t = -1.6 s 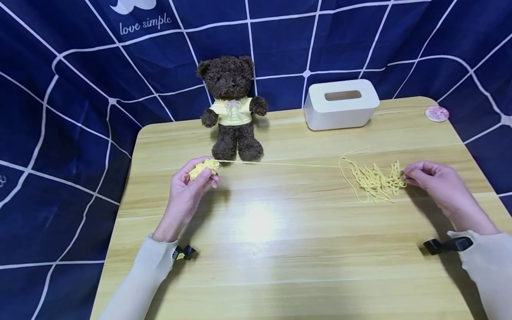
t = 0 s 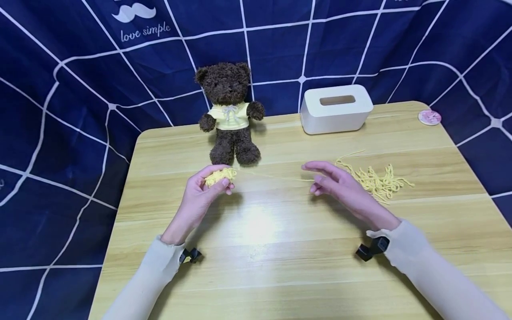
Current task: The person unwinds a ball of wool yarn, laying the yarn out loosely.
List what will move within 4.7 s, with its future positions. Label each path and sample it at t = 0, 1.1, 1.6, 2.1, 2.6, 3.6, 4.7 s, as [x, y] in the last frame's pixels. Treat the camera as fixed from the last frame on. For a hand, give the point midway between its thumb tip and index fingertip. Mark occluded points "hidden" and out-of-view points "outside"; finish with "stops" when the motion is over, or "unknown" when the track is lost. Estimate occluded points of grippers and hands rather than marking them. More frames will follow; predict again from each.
yellow ball of wool yarn: [221, 176] [215, 177] [211, 173] [209, 172] [213, 173] [218, 178] [217, 181]
left hand: [236, 175] [230, 174] [224, 171] [219, 168] [223, 171] [231, 176] [231, 178]
right hand: [318, 172] [374, 165] [417, 153] [418, 170] [397, 174] [295, 178] [338, 158]

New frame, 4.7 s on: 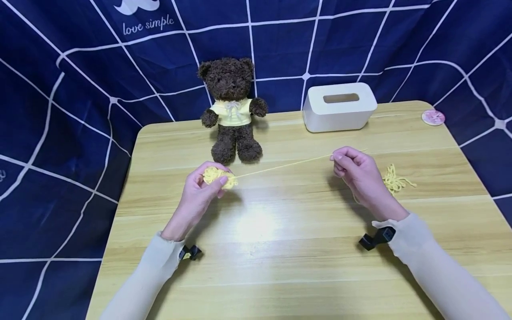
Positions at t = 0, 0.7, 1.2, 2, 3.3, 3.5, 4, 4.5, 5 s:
yellow ball of wool yarn: [219, 178] [218, 186] [216, 178] [223, 176] [205, 173] [203, 170] [199, 166] [204, 166] [207, 167]
left hand: [233, 176] [235, 179] [234, 181] [232, 175] [217, 168] [214, 163] [208, 160] [213, 162] [216, 162]
right hand: [342, 157] [358, 153] [361, 150] [389, 143] [458, 135] [459, 137] [447, 144] [416, 160] [394, 157]

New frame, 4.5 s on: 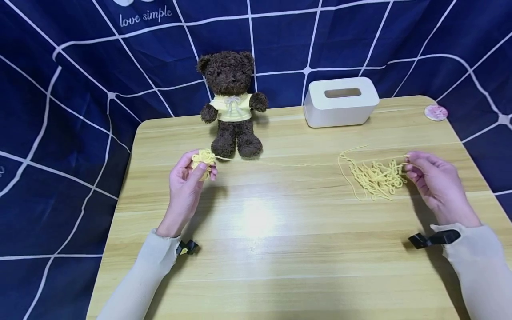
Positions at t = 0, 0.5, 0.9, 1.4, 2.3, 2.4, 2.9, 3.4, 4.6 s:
yellow ball of wool yarn: [203, 162] [206, 163] [208, 163] [211, 164] [212, 165] [212, 165] [212, 165] [214, 169] [217, 170]
left hand: [213, 158] [216, 158] [217, 159] [220, 160] [221, 161] [220, 161] [219, 163] [218, 169] [227, 166]
right hand: [419, 156] [397, 153] [344, 157] [294, 166] [365, 135] [374, 132] [423, 123] [429, 125] [456, 124]

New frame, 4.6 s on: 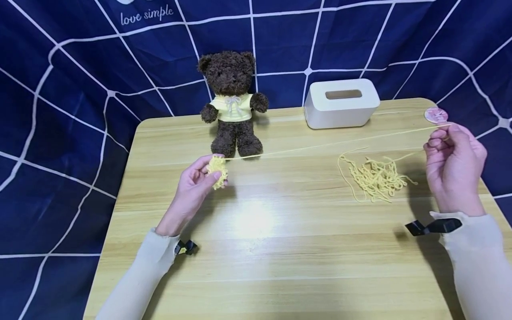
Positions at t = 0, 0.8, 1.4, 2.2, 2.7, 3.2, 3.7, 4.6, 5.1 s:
yellow ball of wool yarn: [217, 171] [199, 168] [203, 169] [212, 170] [207, 182] [227, 184] [227, 185] [232, 184] [218, 175]
left hand: [227, 166] [206, 164] [210, 165] [219, 167] [216, 166] [231, 170] [225, 166] [245, 184] [236, 174]
right hand: [457, 126] [456, 143] [404, 150] [301, 172] [312, 174] [342, 157] [357, 153] [366, 153] [388, 148]

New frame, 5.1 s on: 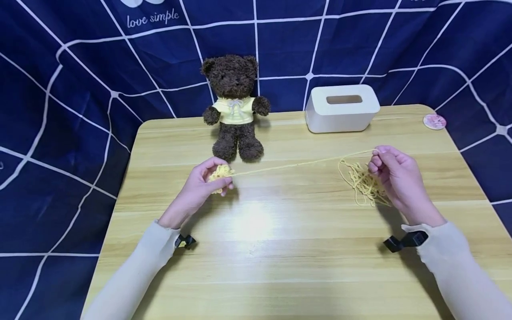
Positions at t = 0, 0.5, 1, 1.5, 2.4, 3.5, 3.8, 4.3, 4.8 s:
yellow ball of wool yarn: [220, 176] [207, 170] [214, 169] [221, 167] [225, 168] [220, 164] [219, 161] [213, 161] [208, 159]
left hand: [237, 176] [224, 167] [230, 165] [237, 164] [240, 162] [230, 159] [228, 157] [222, 154] [220, 152]
right hand: [388, 152] [440, 155] [419, 163] [373, 159] [323, 184] [440, 146] [459, 146] [488, 145] [473, 152]

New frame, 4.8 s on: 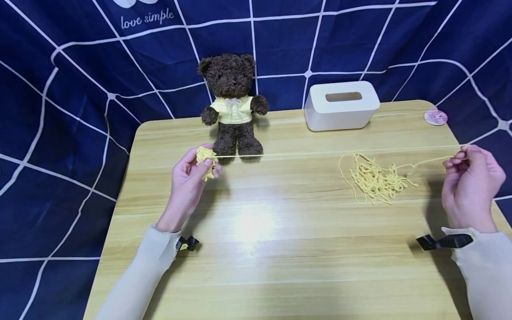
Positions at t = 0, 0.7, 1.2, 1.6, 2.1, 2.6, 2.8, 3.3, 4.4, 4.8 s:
yellow ball of wool yarn: [206, 161] [207, 159] [211, 159] [216, 160] [217, 161] [215, 165] [213, 162] [208, 161] stops
right hand: [476, 148] [423, 165] [403, 163] [349, 168] [318, 183] [385, 153] [408, 148] [465, 140] [422, 155] [383, 154]

